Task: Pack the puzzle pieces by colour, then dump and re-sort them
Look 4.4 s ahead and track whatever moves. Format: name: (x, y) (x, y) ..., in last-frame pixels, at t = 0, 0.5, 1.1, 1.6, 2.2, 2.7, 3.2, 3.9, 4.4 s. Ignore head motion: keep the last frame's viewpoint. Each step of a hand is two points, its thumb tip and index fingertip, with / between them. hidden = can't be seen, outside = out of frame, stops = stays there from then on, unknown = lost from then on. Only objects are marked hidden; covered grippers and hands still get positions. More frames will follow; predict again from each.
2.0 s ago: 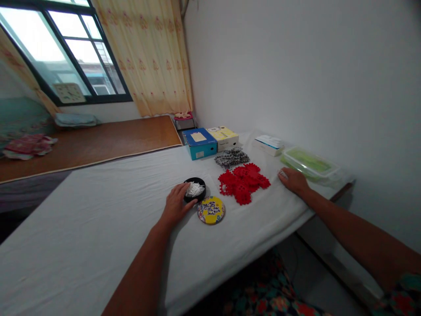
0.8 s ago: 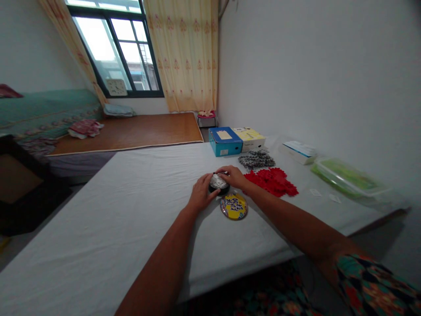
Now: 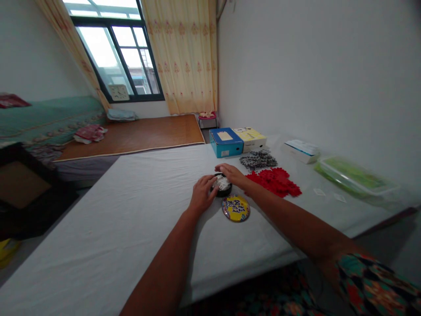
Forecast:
round black tin: (222, 186) (220, 182) (220, 183) (220, 183) (220, 183) (220, 183) (220, 189) (278, 152) (278, 153)
round yellow patterned tin lid: (236, 209) (236, 209) (236, 209) (236, 209) (236, 209) (231, 194) (220, 183) (280, 146) (280, 148)
left hand: (217, 188)/(219, 181) (220, 191)/(223, 189) (217, 187)/(220, 184) (211, 182)/(211, 177) (210, 185)/(212, 178) (202, 183)/(205, 175) stops
right hand: (220, 169)/(213, 169) (227, 188)/(224, 188) (319, 188)/(327, 190) (309, 182)/(303, 177) (230, 194)/(229, 187) (230, 207)/(227, 184) (216, 192)/(217, 175) (272, 153)/(279, 143) unknown

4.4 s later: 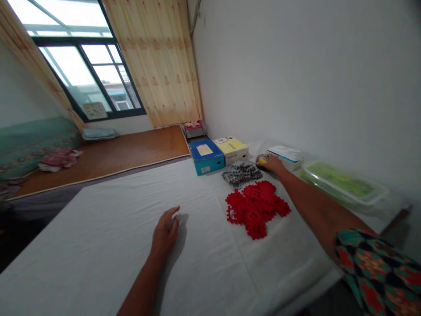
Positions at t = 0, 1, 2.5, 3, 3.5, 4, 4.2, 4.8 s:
teal shoebox base: (209, 164) (204, 167) (190, 213) stops
blue shoebox lid: (205, 150) (203, 152) hidden (99, 244) stops
pile of red puzzle pieces: (256, 207) (256, 207) (250, 203) (246, 207) (249, 205) (250, 194) (233, 200) (243, 216)

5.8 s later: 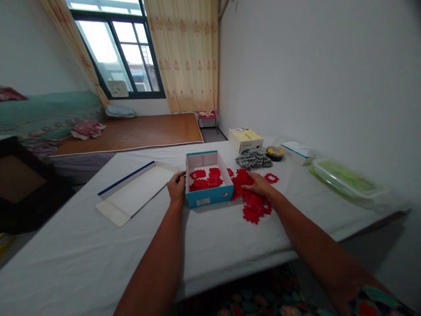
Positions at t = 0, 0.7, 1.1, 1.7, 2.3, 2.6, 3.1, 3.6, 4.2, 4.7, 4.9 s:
pile of red puzzle pieces: (252, 196) (251, 200) (249, 200) (253, 201) (255, 204) (255, 205) (260, 189) (260, 186) (229, 164) (271, 193) (270, 196)
left hand: (183, 177)/(185, 173) (183, 177)/(186, 173) (183, 177)/(186, 173) (183, 173)/(186, 170) (192, 175)/(193, 172) stops
right hand: (242, 187)/(244, 176) (219, 156)/(218, 152) (231, 186)/(224, 174) (239, 181)/(238, 176) (232, 155)/(228, 155) (250, 214)/(241, 187) (245, 202)/(242, 189) (253, 192)/(250, 184) (225, 165)/(225, 159) (266, 167)/(265, 170) (263, 184)/(260, 178)

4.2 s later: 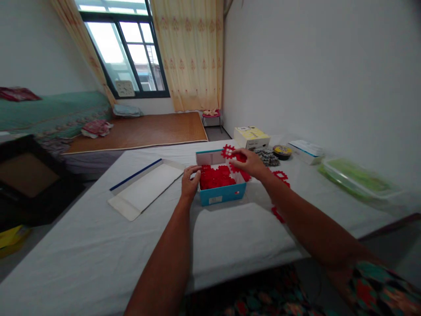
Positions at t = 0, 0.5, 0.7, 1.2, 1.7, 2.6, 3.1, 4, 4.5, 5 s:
pile of red puzzle pieces: (237, 162) (278, 192) (277, 194) (270, 184) (265, 185) (266, 182) (217, 176) stops
right hand: (232, 162)/(232, 157) (274, 166)/(272, 169) (270, 183)/(267, 177) (269, 199)/(267, 177) (259, 190)/(258, 178) (262, 174)/(263, 170) (239, 150)/(234, 147) (253, 176)/(250, 171) (243, 161)/(238, 154) (273, 202)/(268, 190)

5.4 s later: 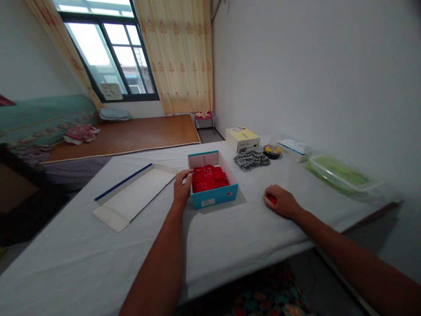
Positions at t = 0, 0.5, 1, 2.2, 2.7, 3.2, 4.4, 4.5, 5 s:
teal shoebox base: (212, 181) (212, 181) (212, 181) (212, 181) (212, 181) (212, 181) (212, 181) (212, 181) (211, 195)
blue shoebox lid: (135, 195) (135, 195) (135, 195) hidden (141, 191) (148, 180) (213, 170) stops
right hand: (267, 198)/(267, 199) (260, 178)/(266, 184) (219, 158)/(217, 155) (246, 180)/(239, 177) (242, 180)/(236, 176) (231, 187)/(227, 185) (238, 178)/(231, 171) (237, 179)/(230, 171) (234, 182)/(229, 171)

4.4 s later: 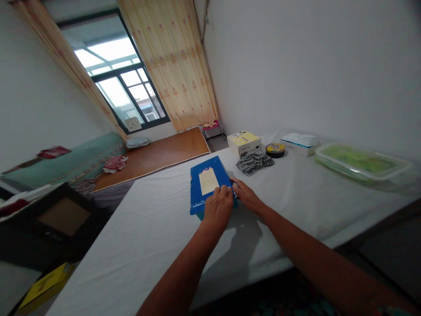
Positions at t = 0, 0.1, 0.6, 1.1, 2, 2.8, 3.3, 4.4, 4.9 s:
teal shoebox base: (210, 204) (210, 204) (214, 204) (224, 209) (293, 193) stops
blue shoebox lid: (209, 182) (209, 183) (210, 184) (219, 189) (308, 176) stops
yellow cartoon shoebox lid: (244, 140) (244, 140) (244, 140) (244, 140) (244, 140) (239, 141) hidden (201, 180) (203, 182)
white cardboard shoebox base: (246, 150) (246, 150) (246, 150) (246, 150) (246, 150) (241, 151) hidden (207, 198) (208, 203)
left hand: (228, 198)/(230, 193) (227, 197)/(229, 193) (196, 189)/(197, 187) (207, 198)/(207, 201) (257, 195)/(255, 186) (209, 198)/(214, 192) (213, 202)/(218, 195) (184, 189)/(185, 185) (184, 188)/(187, 183)

